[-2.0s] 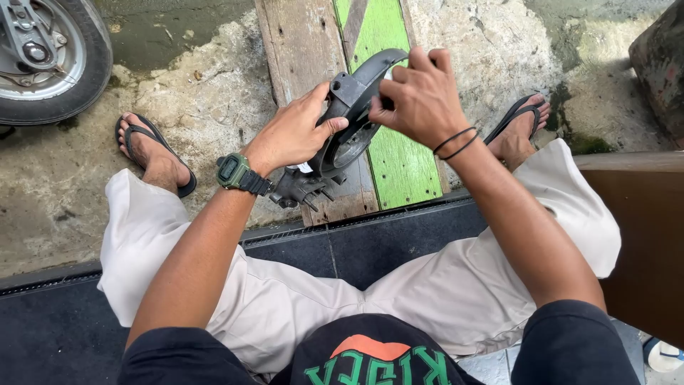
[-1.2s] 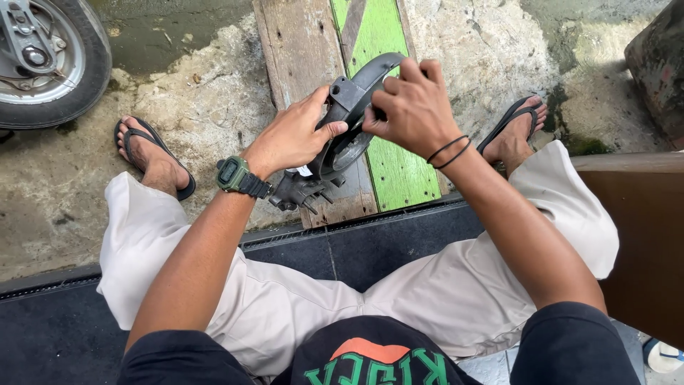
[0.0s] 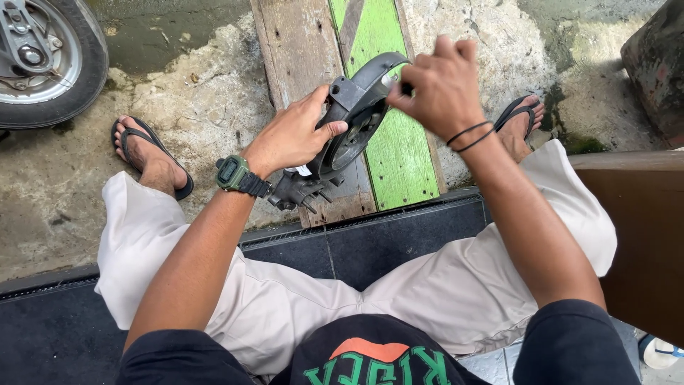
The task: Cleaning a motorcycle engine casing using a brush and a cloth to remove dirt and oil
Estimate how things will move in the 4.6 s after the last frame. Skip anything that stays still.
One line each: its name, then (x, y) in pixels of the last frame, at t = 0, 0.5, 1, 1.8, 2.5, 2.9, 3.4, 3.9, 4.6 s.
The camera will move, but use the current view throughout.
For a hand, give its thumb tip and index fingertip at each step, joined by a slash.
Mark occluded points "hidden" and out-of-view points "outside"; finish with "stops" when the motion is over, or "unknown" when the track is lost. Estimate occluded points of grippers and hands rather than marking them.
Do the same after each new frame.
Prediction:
black cleaning brush: (404, 89) (380, 108) (379, 110) (389, 97) (397, 90) (395, 91) (392, 94) (381, 107) (401, 90)
right hand: (391, 80)/(415, 94) (367, 102)/(383, 103) (369, 103)/(390, 108) (377, 84)/(394, 101) (407, 61)/(423, 83) (409, 62)/(425, 88) (404, 69)/(417, 96) (378, 92)/(391, 110) (412, 62)/(427, 87)

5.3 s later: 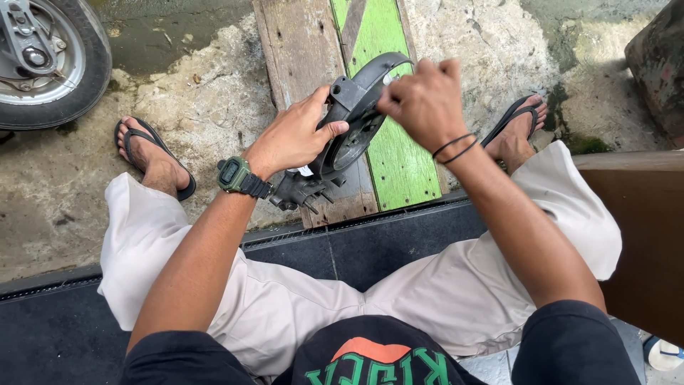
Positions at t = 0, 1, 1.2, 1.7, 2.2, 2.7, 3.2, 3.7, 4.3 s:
black cleaning brush: (389, 99) (395, 96) (377, 114) (379, 111) (390, 101) (392, 98) (393, 99) (382, 107) (376, 112)
right hand: (379, 89)/(398, 111) (402, 73)/(417, 102) (369, 102)/(389, 120) (375, 99)/(396, 120) (381, 89)/(402, 111) (392, 76)/(413, 96) (400, 72)/(420, 101) (379, 90)/(399, 108) (370, 96)/(388, 113)

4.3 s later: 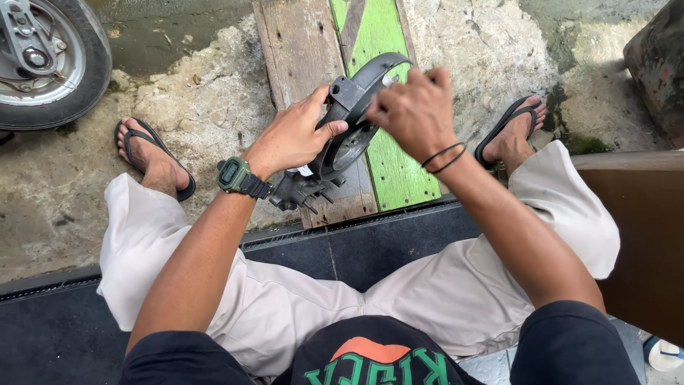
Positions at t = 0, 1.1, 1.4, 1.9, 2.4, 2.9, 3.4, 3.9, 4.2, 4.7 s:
black cleaning brush: (376, 111) (375, 134) (375, 128) (397, 100) (397, 78) (393, 83) (382, 98) (368, 110) (402, 79) (396, 85)
left hand: (347, 124)/(333, 89) (345, 123)/(334, 94) (345, 122)/(335, 93) (345, 119)/(330, 98) (348, 123)/(332, 96) (352, 125)/(336, 91) (349, 125)/(336, 94) (345, 122)/(335, 89) (347, 123)/(332, 88) (351, 132)/(317, 95)
right hand: (370, 95)/(388, 113) (384, 128)/(396, 120) (384, 123)/(397, 112) (390, 102)/(413, 77) (395, 70)/(416, 58) (395, 80)/(412, 67) (380, 96)/(393, 87) (358, 103)/(376, 96) (402, 72)/(418, 65) (394, 76)/(411, 70)

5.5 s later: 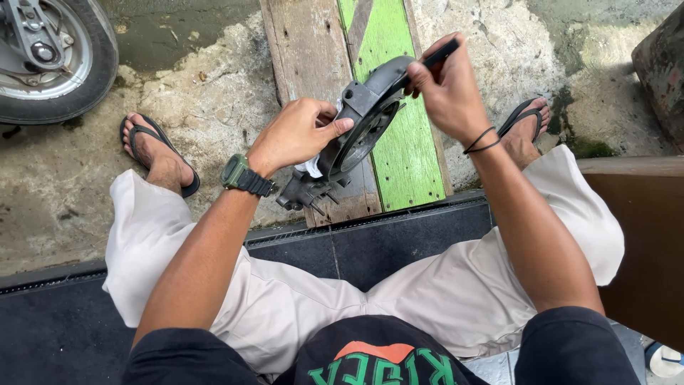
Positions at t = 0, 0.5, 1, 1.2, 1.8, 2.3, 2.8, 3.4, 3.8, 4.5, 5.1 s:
black cleaning brush: (411, 74) (388, 97) (386, 93) (412, 77) (382, 100) (392, 93) (418, 78) (381, 102) (377, 101) (396, 81) (413, 68)
left hand: (354, 121)/(342, 121) (354, 120)/(335, 106) (346, 117)/(330, 98) (348, 123)/(336, 125) (347, 117)/(334, 112) (345, 118)/(331, 126) (347, 121)/(331, 125) (343, 116)/(328, 125) (344, 117)/(329, 126) (346, 121)/(333, 126) (345, 118)/(321, 127)
right hand: (411, 69)/(424, 60) (386, 92)/(400, 83) (384, 92)/(395, 82) (415, 68)/(427, 62) (374, 94)/(390, 93) (390, 90)/(401, 82) (423, 64)/(439, 59) (380, 93)/(394, 86) (369, 94)/(386, 89) (394, 73)/(403, 73) (419, 56)/(430, 53)

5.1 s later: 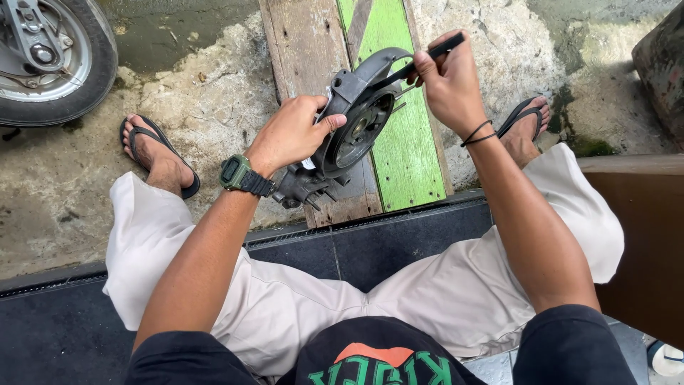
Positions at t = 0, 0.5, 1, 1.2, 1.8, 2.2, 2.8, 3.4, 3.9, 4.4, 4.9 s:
black cleaning brush: (413, 67) (406, 72) (379, 98) (410, 67) (358, 132) (350, 141) (352, 135) (343, 138) (335, 135) (327, 153) (440, 106)
left hand: (345, 118)/(321, 128) (345, 121)/(329, 132) (343, 119)/(333, 125) (344, 119)/(329, 121) (342, 118)/(332, 121) (343, 116)/(330, 123) (342, 115)/(330, 123) (340, 121)/(322, 131) (337, 116)/(319, 130) (341, 116)/(322, 97) (341, 110)/(323, 112)
right hand: (418, 55)/(430, 52) (408, 64)/(418, 62) (375, 96)/(386, 87) (407, 62)/(418, 58) (344, 145)/(355, 128) (336, 151)/(347, 133) (338, 145)/(346, 130) (332, 152)/(338, 141) (329, 146)/(333, 136) (333, 156)/(330, 144) (441, 101)/(454, 98)

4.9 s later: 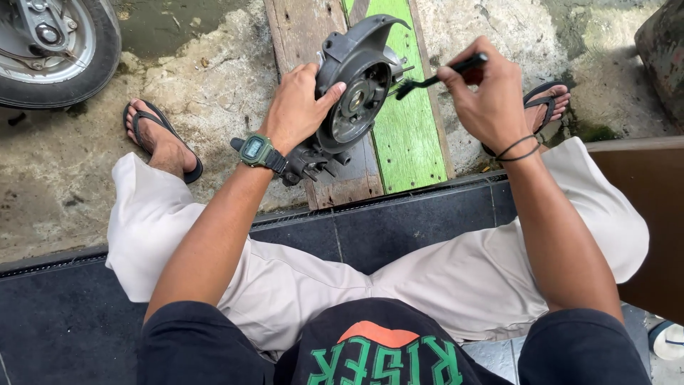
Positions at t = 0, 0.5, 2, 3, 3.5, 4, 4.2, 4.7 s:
grey metal engine casing: (345, 102) (339, 90) (355, 90) (373, 105) (371, 106) stops
black cleaning brush: (440, 76) (464, 84) (494, 74) (457, 8) (439, 11) (425, 17) (420, 13) (414, 17)
small white cloth: hidden hidden (371, 154) (411, 147) (411, 147) (420, 158) (427, 186) (307, 129)
left hand: (342, 85)/(324, 87) (325, 56)/(310, 77) (324, 137)/(331, 142) (388, 173)/(384, 174) (397, 171)/(393, 174) (404, 164)/(404, 158) (423, 185)/(427, 180) (302, 133)/(309, 130)
right hand: (442, 71)/(454, 68) (475, 112)/(477, 114) (477, 91)/(468, 96) (448, 37)/(451, 38) (434, 35)/(439, 41) (423, 37)/(428, 38) (419, 34)/(425, 35) (413, 28)/(420, 27)

